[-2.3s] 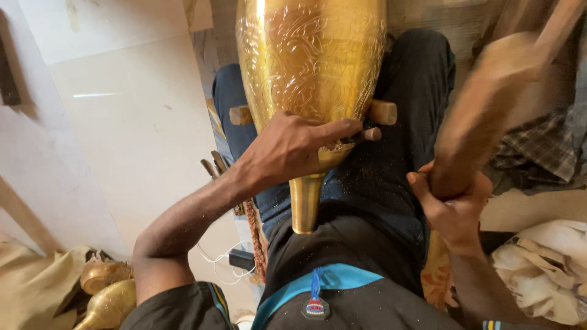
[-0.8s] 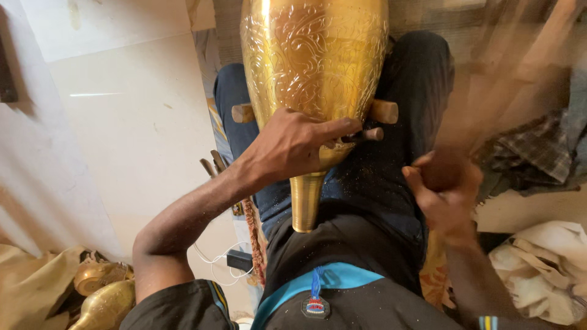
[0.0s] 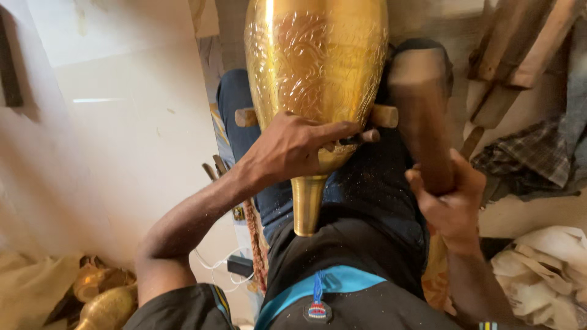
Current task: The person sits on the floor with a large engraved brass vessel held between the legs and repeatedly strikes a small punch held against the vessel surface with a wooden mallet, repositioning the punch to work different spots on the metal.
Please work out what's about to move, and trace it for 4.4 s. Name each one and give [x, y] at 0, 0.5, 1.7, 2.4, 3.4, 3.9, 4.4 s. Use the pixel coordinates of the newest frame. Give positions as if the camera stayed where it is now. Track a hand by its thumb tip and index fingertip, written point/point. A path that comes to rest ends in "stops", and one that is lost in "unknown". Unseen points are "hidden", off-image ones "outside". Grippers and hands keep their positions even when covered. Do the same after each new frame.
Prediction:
wooden mallet: [425, 119] [409, 125] [449, 79] [459, 75] [460, 131] [432, 99] [420, 82]
small metal punch: [360, 138] [360, 139] [235, 125] [239, 135] [311, 87] [320, 128] [324, 129]
left hand: [338, 159]/[361, 123] [336, 158]/[355, 129] [249, 128]/[238, 122] [256, 139]/[245, 132] [321, 110]/[313, 83] [304, 135]/[312, 115] [306, 137]/[317, 116]
right hand: [415, 174]/[426, 172] [407, 173]/[418, 165] [416, 134]/[418, 137] [430, 121]/[428, 125] [397, 177]/[406, 178] [422, 164]/[447, 151] [457, 146]/[452, 101]

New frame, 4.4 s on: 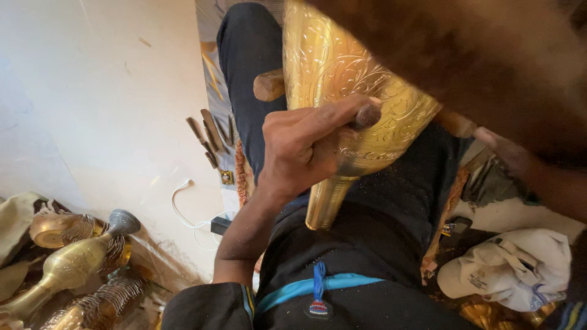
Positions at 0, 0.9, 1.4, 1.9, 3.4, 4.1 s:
wooden mallet: [477, 64] [272, 69] [272, 76] [321, 117] [319, 127] [382, 98]
left hand: [337, 119]/[363, 100] [324, 143]/[336, 136] [320, 140]/[330, 137] [317, 151]/[319, 148] [324, 158]/[322, 129] [322, 140]/[348, 123]
right hand: [495, 149]/[509, 97] [489, 159]/[487, 111] [469, 163]/[472, 111] [468, 166]/[464, 116] [464, 159]/[470, 119] [476, 161]/[480, 120]

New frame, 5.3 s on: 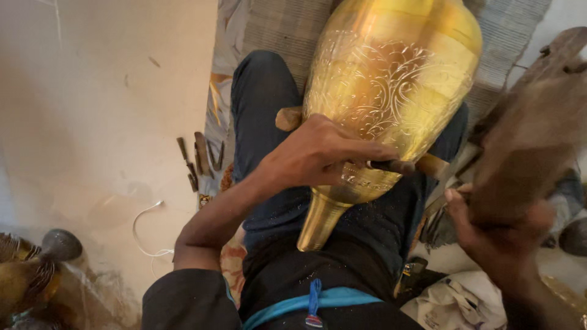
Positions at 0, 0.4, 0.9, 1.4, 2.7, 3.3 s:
wooden mallet: [527, 151] [537, 158] [423, 200] [374, 203] [478, 207] [426, 182]
small metal punch: [387, 166] [325, 106] [244, 85] hidden hidden [272, 103]
left hand: [347, 168]/[393, 151] [323, 114]/[334, 99] [249, 92]/[250, 76] outside/[366, 9] [259, 73]/[244, 62] [290, 133]/[284, 108]
right hand: [460, 201]/[479, 181] [448, 194]/[476, 191] [379, 215]/[384, 207] [343, 216]/[329, 205] [385, 215]/[394, 208] [375, 220]/[389, 213]

